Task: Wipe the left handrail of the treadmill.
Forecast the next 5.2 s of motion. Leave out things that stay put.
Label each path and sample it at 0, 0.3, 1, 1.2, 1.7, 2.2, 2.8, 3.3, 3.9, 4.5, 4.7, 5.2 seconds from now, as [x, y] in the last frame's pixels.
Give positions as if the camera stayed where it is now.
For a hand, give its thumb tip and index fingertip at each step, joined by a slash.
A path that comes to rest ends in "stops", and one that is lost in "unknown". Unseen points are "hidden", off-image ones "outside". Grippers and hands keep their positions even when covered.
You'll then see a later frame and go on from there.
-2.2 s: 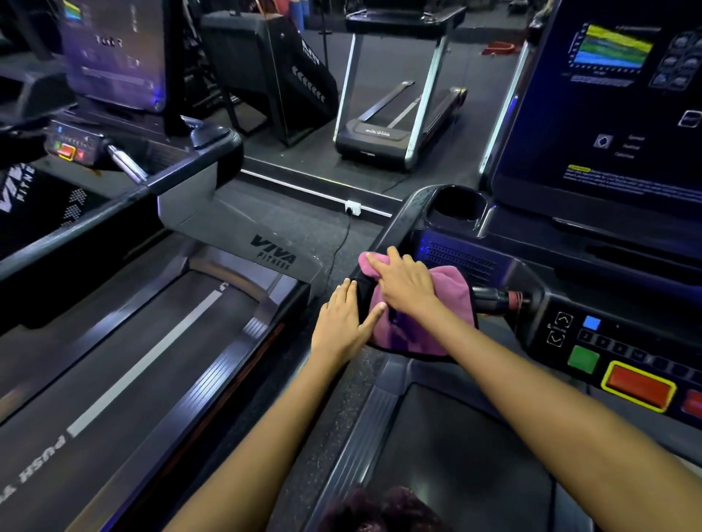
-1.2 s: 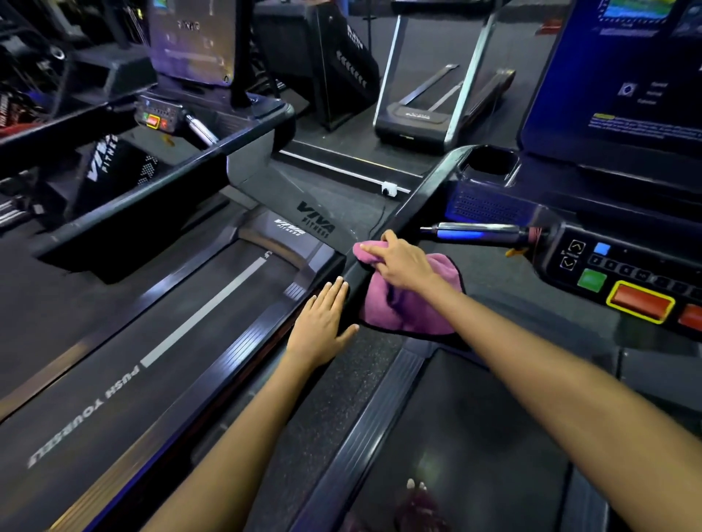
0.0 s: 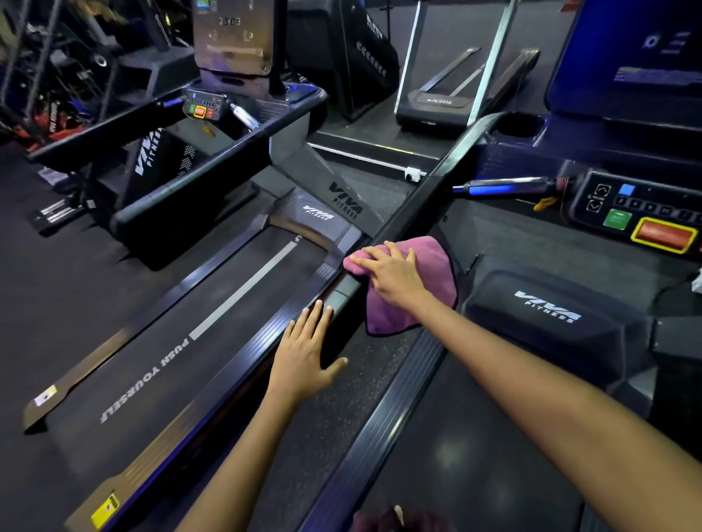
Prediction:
pink cleaning cloth with black trim: [406, 283] [397, 300] [317, 399] [290, 429] [316, 402] [317, 401] [329, 386] [337, 376] [340, 374] [363, 346] [356, 353] [350, 365]
left hand: [348, 357]/[329, 306] [349, 368]/[327, 306] [319, 336]/[321, 304] [311, 328]/[325, 306] [313, 330]/[327, 306] [314, 337]/[328, 306] [315, 336]/[327, 306] [317, 336]/[328, 306] [341, 302]/[347, 280] [346, 305]/[346, 278] [349, 308]/[347, 278] [362, 274]/[355, 280]
right hand: [373, 271]/[353, 255] [364, 286]/[343, 269] [323, 365]/[334, 338] [316, 390]/[327, 365] [335, 361]/[348, 338] [321, 369]/[326, 347] [332, 343]/[341, 334] [341, 333]/[347, 318] [352, 334]/[365, 314] [367, 306]/[378, 290] [346, 319]/[362, 300] [352, 325]/[365, 304]

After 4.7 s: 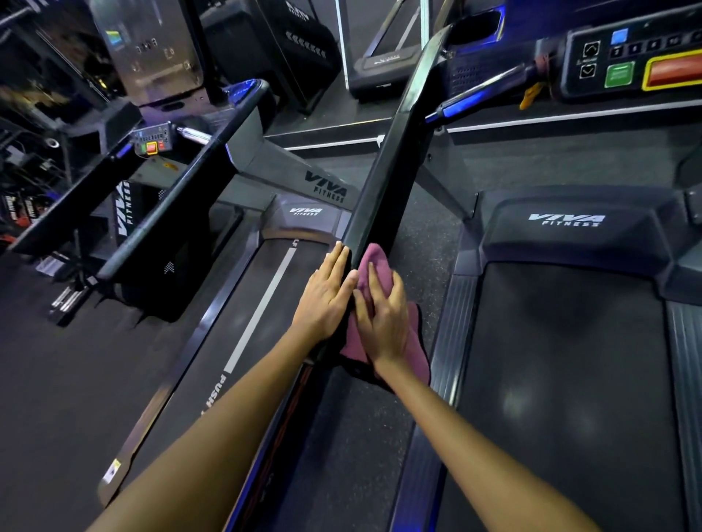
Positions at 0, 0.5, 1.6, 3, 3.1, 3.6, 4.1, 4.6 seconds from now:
pink cleaning cloth with black trim: [382, 320] [379, 335] [397, 284] [403, 254] [410, 230] [414, 215] [420, 210] [422, 204]
left hand: [356, 273]/[344, 245] [357, 232]/[354, 245] [365, 212]/[368, 200] [376, 213]/[367, 195] [381, 214]/[368, 194] [387, 207]/[372, 189] [402, 171]/[384, 152] [411, 165]/[385, 151]
right hand: [358, 287]/[369, 263] [367, 293]/[374, 267] [388, 250]/[392, 228] [395, 224]/[396, 199] [401, 203]/[404, 180] [405, 190]/[407, 167] [410, 185]/[410, 165] [413, 181]/[413, 158]

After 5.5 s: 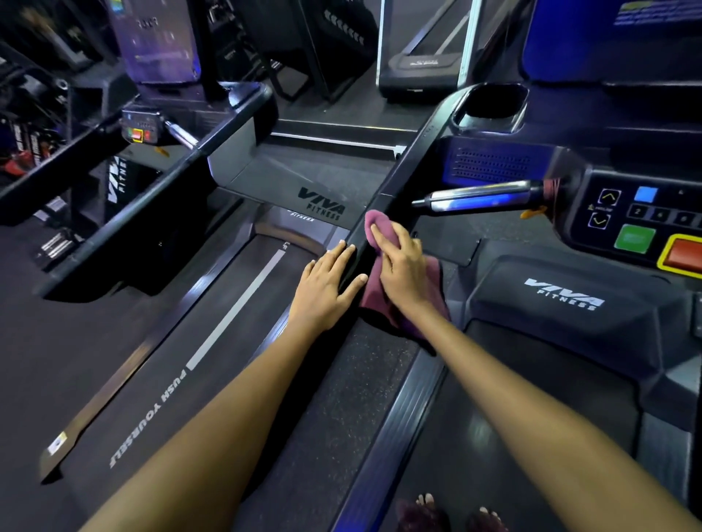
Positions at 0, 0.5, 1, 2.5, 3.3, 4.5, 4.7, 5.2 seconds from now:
pink cleaning cloth with black trim: [399, 281] [423, 255] [423, 249] [451, 198] [460, 185] [486, 147] [479, 146] [486, 147]
left hand: [363, 274]/[351, 241] [371, 282]/[346, 243] [376, 292]/[354, 246] [376, 242]/[366, 213] [408, 181]/[393, 165] [417, 161]/[401, 178] [421, 161]/[403, 160] [433, 173]/[406, 138]
right hand: [389, 251]/[375, 225] [381, 231]/[358, 219] [394, 229]/[374, 216] [406, 180]/[401, 162] [420, 165]/[409, 155] [443, 145]/[423, 133] [433, 138]/[423, 128] [443, 141]/[427, 125]

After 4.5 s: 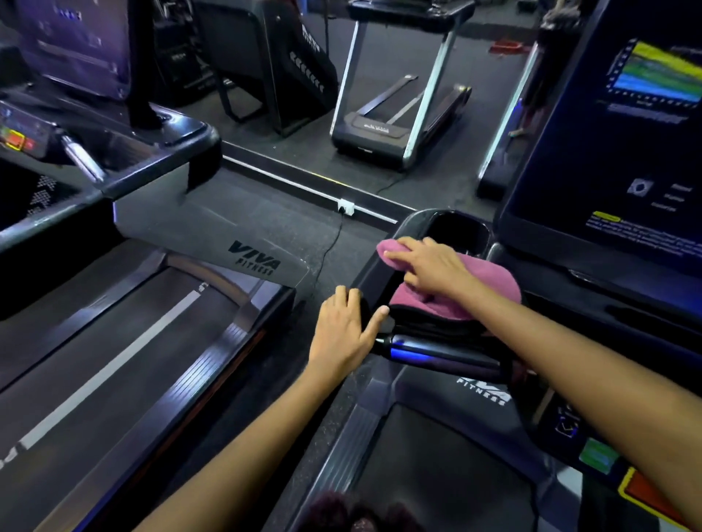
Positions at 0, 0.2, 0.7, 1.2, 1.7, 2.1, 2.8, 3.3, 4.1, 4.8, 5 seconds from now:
pink cleaning cloth with black trim: [450, 287] [443, 284] [450, 288] [470, 284] [464, 268] [455, 255] [447, 254] [437, 270] [487, 304] [479, 307] [479, 300]
left hand: [384, 306]/[359, 309] [388, 307]/[364, 284] [393, 303]/[368, 254] [396, 302]/[368, 253] [394, 300]/[368, 251] [393, 300]/[367, 251] [391, 300]/[363, 255] [391, 301]/[365, 255] [382, 275]/[370, 251] [364, 259]/[369, 262] [365, 260]/[372, 264]
right hand: [407, 274]/[387, 253] [397, 262]/[387, 245] [408, 269]/[391, 244] [422, 261]/[414, 248] [420, 249]/[411, 238] [420, 224]/[420, 217] [406, 225]/[403, 221] [411, 226]/[417, 219] [444, 323]/[425, 301] [435, 340]/[418, 330] [430, 310]/[416, 296]

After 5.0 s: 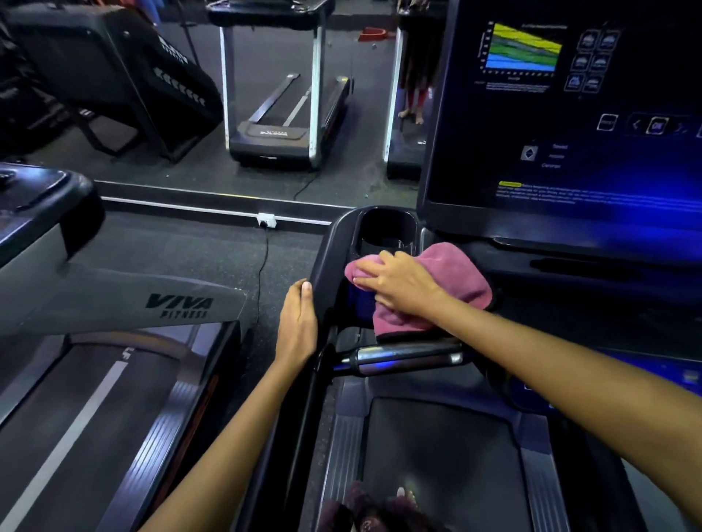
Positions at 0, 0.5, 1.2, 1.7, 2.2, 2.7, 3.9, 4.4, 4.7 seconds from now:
pink cleaning cloth with black trim: [426, 289] [426, 280] [411, 404] [399, 411] [411, 440] [405, 334] [369, 331] [353, 343] [354, 347]
left hand: [306, 284]/[315, 284] [303, 280]/[318, 285] [301, 281]/[316, 284] [301, 283]/[317, 286] [304, 283]/[317, 287] [310, 285]/[320, 294] [305, 281]/[321, 290] [293, 281]/[319, 289] [323, 288]/[320, 274]
right hand: [384, 312]/[367, 302] [365, 262]/[342, 252] [364, 388]/[367, 366] [361, 397]/[365, 353] [395, 421]/[390, 397] [377, 352]/[382, 303] [368, 336]/[365, 305] [342, 364]/[342, 319] [344, 356]/[332, 319]

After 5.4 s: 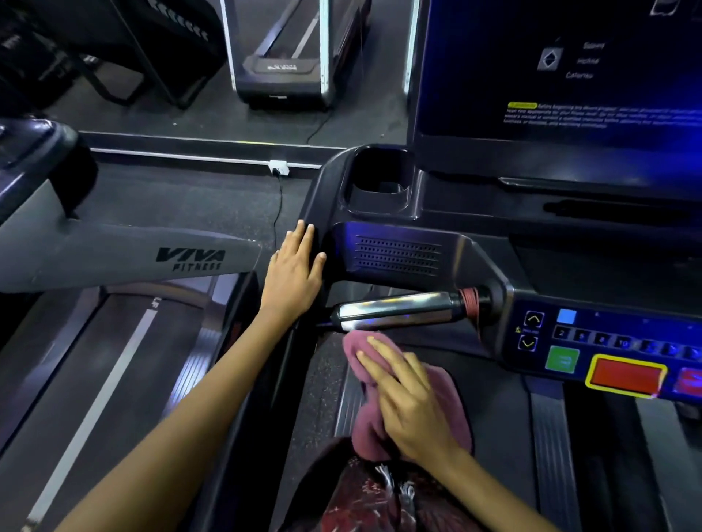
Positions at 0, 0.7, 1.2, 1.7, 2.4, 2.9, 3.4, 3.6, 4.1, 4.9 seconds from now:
pink cleaning cloth with black trim: [406, 400] [373, 372] [437, 376] [439, 385] [424, 312] [407, 226] [433, 226] [419, 231] [405, 231] [394, 227]
left hand: [320, 252]/[308, 223] [316, 247]/[310, 223] [324, 256]/[309, 224] [325, 258]/[309, 224] [313, 252]/[306, 227] [312, 248]/[308, 230] [310, 247]/[308, 230] [314, 244]/[312, 237] [323, 203]/[313, 196] [329, 191]/[320, 176]
right hand: [383, 380]/[362, 342] [331, 340]/[324, 325] [418, 347]/[419, 301] [428, 368]/[434, 309] [389, 238]/[378, 218] [371, 201]/[359, 208] [379, 193]/[372, 192] [370, 205]/[360, 214] [359, 202]/[353, 191] [359, 188]/[361, 165]

